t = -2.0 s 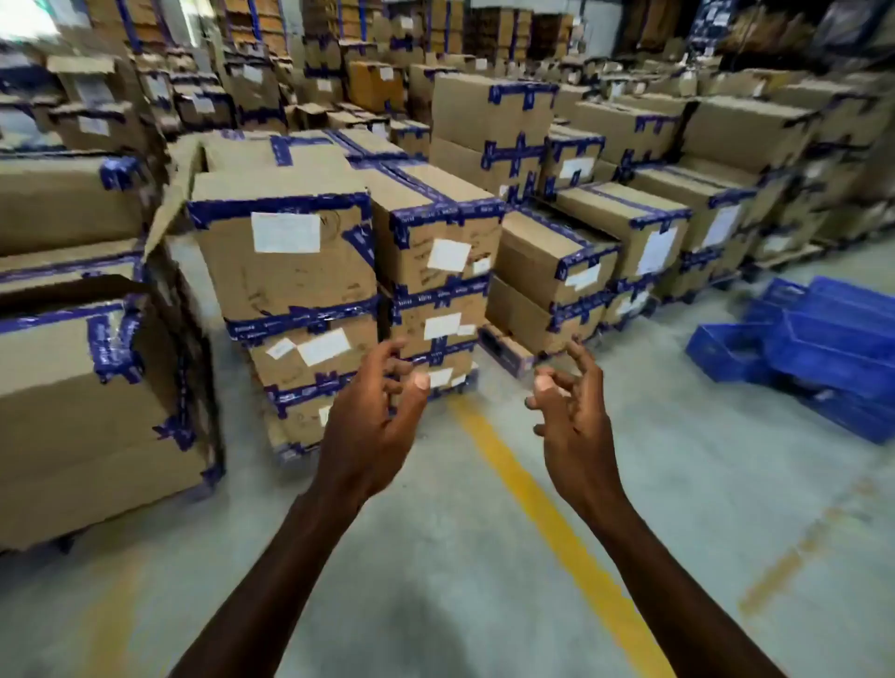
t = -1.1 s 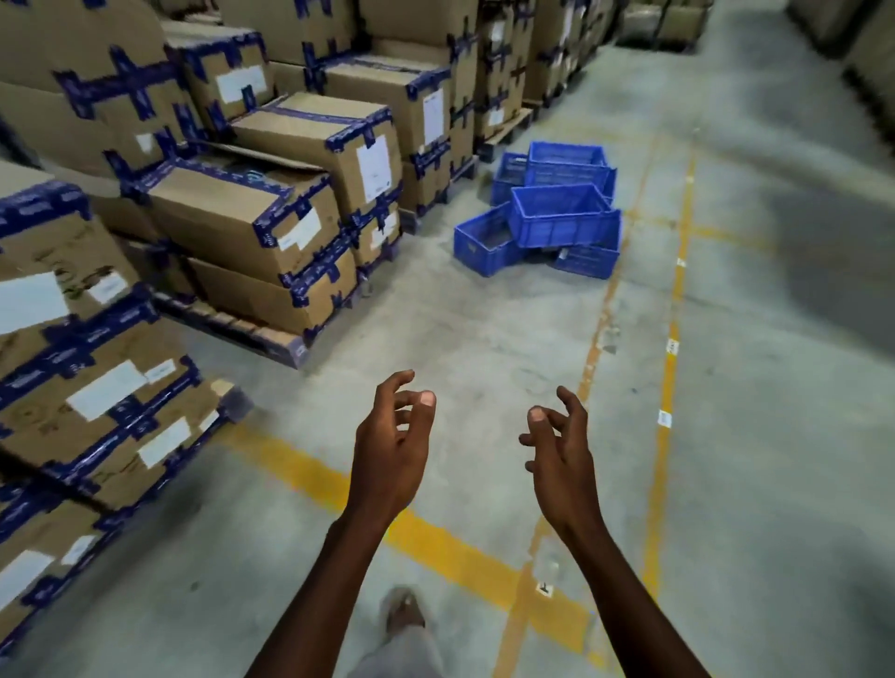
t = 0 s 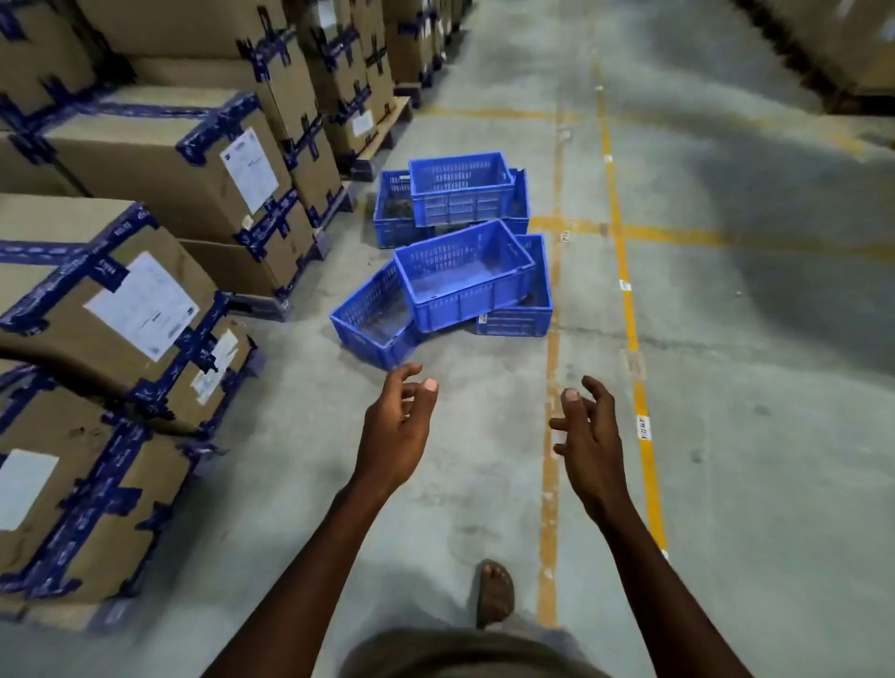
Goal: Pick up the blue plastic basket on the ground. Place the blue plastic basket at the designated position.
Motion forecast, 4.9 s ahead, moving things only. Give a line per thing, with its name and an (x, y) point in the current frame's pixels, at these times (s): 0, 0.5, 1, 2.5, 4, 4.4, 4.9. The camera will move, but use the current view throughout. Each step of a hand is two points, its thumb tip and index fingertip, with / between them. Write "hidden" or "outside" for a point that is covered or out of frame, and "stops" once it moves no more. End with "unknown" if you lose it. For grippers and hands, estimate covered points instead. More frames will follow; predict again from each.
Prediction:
blue plastic basket with solid bottom: (464, 275) (464, 275) (464, 275) (460, 252) (482, 462) outside outside
left hand: (428, 380)/(423, 368) (422, 214)/(418, 222) (428, 153)/(427, 168) (394, 243)/(406, 253) (579, 675)/(603, 624) outside unknown
right hand: (569, 390)/(579, 372) (523, 204)/(533, 203) (510, 158)/(522, 162) (503, 205)/(506, 216) (369, 343)/(404, 349) (263, 640)/(323, 607) outside

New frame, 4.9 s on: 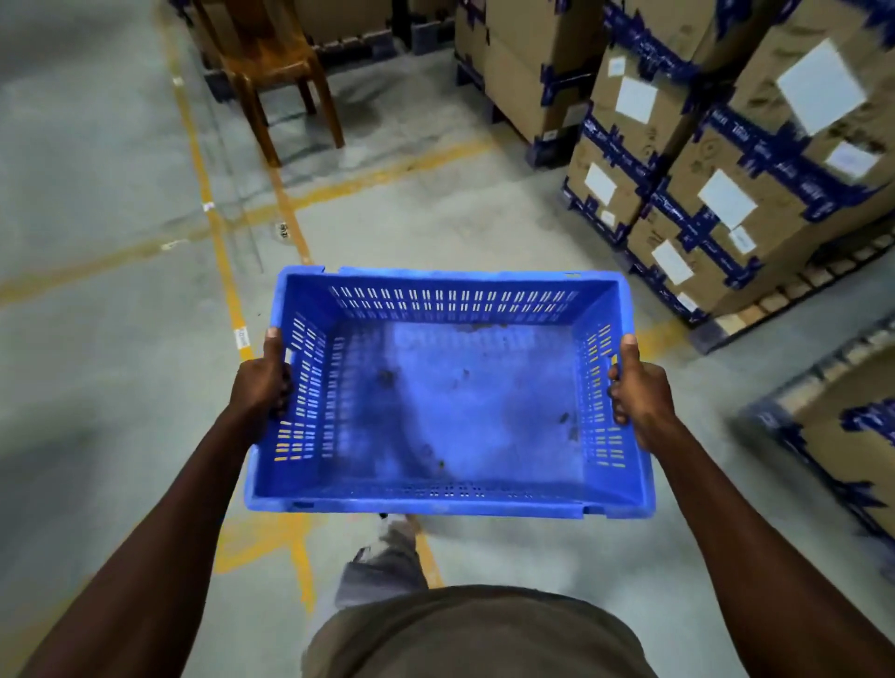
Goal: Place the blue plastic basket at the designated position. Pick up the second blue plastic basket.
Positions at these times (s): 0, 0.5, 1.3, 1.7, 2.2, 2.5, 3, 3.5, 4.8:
blue plastic basket with solid bottom: (452, 393) (415, 200) (479, 161) (494, 240) (499, 281) (498, 282) (498, 282) (498, 282) hidden
left hand: (278, 323)/(285, 377) (320, 110)/(314, 155) (450, 93)/(432, 115) (480, 185)/(466, 199) (489, 234)/(474, 246) (490, 234)/(479, 236) (497, 160)/(500, 164) (502, 192)/(516, 212) outside
right hand: (629, 331)/(613, 377) (565, 205)/(538, 240) (569, 198)/(542, 216) (556, 281)/(534, 288) (548, 310)/(530, 326) (542, 314)/(551, 333) (522, 169)/(539, 208) (491, 249)/(511, 304) outside

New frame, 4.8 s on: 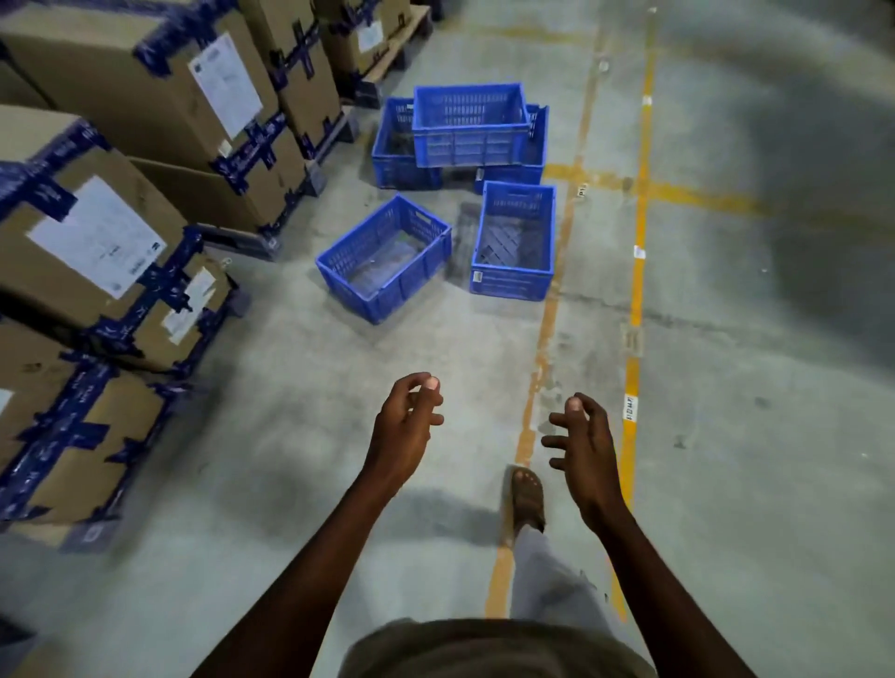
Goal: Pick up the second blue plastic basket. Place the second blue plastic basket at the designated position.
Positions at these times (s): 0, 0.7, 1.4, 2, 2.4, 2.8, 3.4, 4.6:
blue plastic basket with lattice bottom: (513, 240) (513, 240) (513, 240) (513, 240) (512, 240) (510, 245) (558, 167) (616, 260)
left hand: (435, 382)/(438, 382) (517, 128)/(517, 142) (525, 48)/(521, 65) (524, 139)/(532, 141) (504, 251)/(518, 258) (494, 261)/(507, 265) (562, 182)/(579, 186) (795, 295)/(780, 284)
right hand: (574, 397)/(568, 394) (596, 110)/(589, 126) (560, 40)/(556, 70) (539, 96)/(545, 110) (514, 173)/(522, 190) (506, 184)/(515, 191) (531, 87)/(549, 97) (538, 154)/(545, 170)

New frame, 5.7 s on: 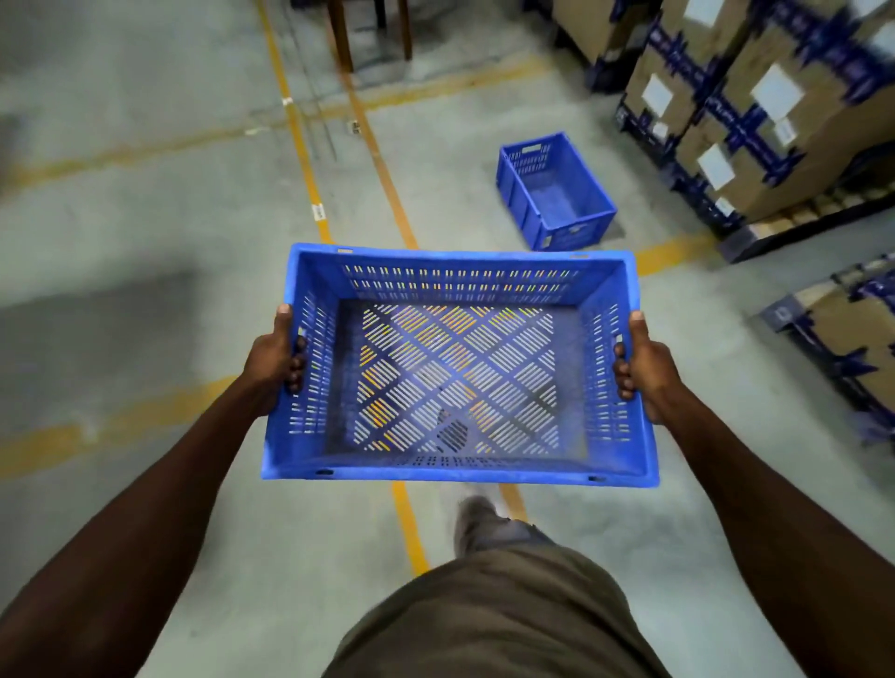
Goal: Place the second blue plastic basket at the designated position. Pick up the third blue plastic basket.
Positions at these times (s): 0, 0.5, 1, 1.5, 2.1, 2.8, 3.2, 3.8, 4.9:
blue plastic basket with lattice bottom: (461, 368) (439, 178) (464, 75) (530, 64) (562, 122) (567, 161) (565, 165) stops
left hand: (287, 302)/(299, 345) (321, 83)/(325, 125) outside/(390, 6) outside (551, 47)/(539, 62) (559, 89)/(546, 103) (558, 93)/(546, 106) (559, 62)/(558, 69) (660, 100)/(656, 126)
right hand: (635, 309)/(620, 355) (578, 142)/(561, 179) (575, 53)/(552, 84) (618, 59)/(593, 77) (625, 129)/(603, 136) (620, 171)/(599, 177) (619, 174)/(599, 182) (593, 107)/(603, 127) (621, 133)/(617, 181)

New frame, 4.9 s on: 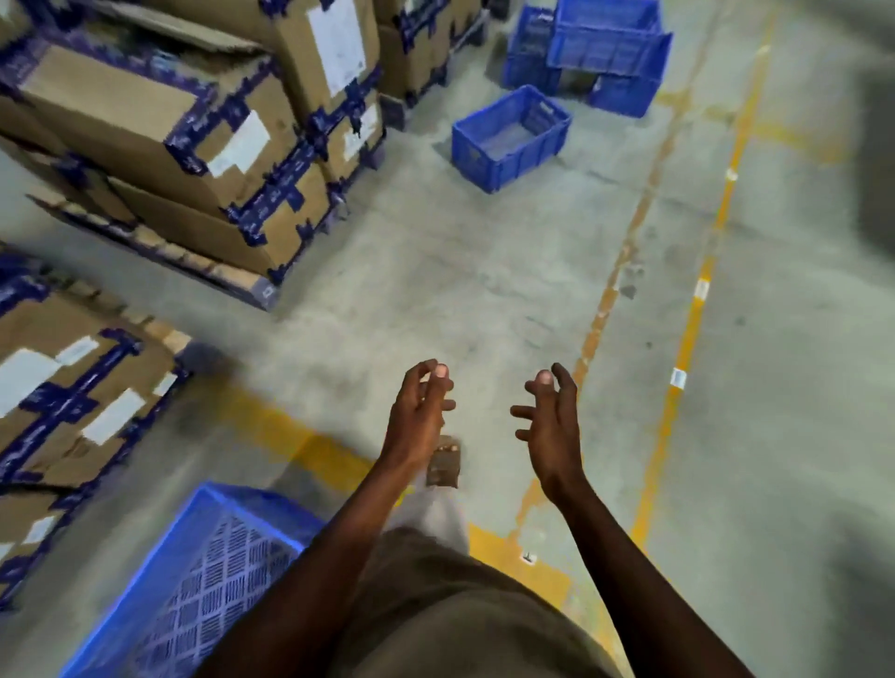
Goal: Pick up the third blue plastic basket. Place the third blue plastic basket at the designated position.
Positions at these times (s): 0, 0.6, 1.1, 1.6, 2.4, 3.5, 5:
stained blue plastic basket with green mark: (510, 138) (510, 138) (510, 138) (510, 138) (510, 138) (524, 98) (634, 69)
left hand: (443, 369)/(446, 367) (588, 124)/(586, 136) (621, 13)/(612, 36) outside (496, 50)/(501, 57) (475, 88)/(489, 98) (753, 61)/(741, 77)
right hand: (544, 373)/(550, 361) (674, 140)/(667, 159) (710, 47)/(700, 60) outside (555, 25)/(559, 43) (551, 43)/(558, 55) outside

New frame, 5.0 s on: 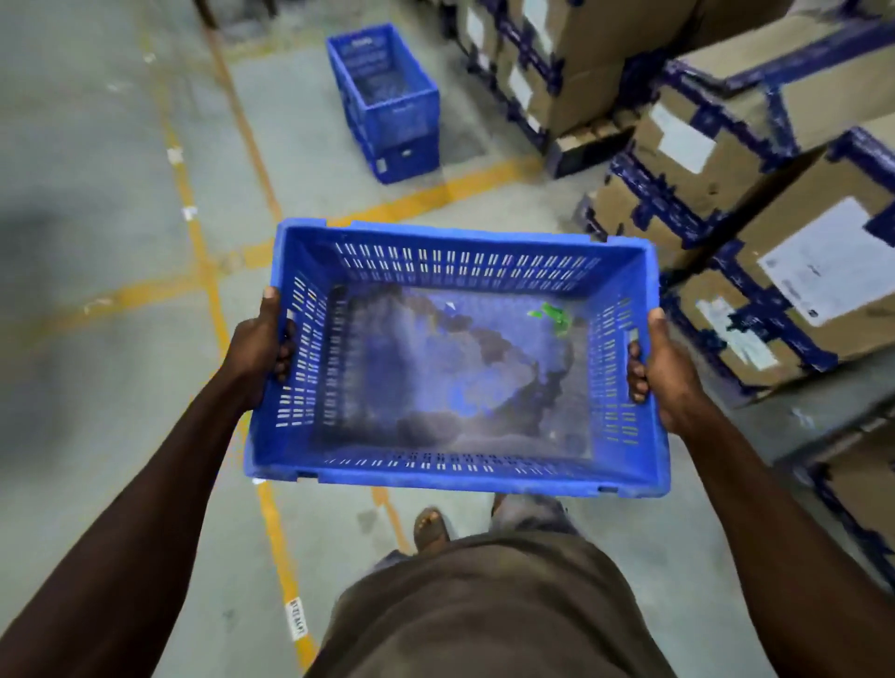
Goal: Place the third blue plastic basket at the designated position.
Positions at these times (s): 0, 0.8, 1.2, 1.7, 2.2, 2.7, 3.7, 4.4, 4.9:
stained blue plastic basket with green mark: (461, 359) (249, 179) (182, 103) (169, 15) outside outside (379, 11) (379, 32) (380, 38)
left hand: (271, 283)/(292, 332) (47, 117)/(83, 158) (1, 38)/(29, 73) outside outside outside outside outside outside
right hand: (656, 303)/(636, 351) (361, 79)/(364, 118) (262, 9)/(266, 45) outside outside outside (412, 3)/(394, 14) (413, 27)/(395, 34) (415, 35)/(397, 43)

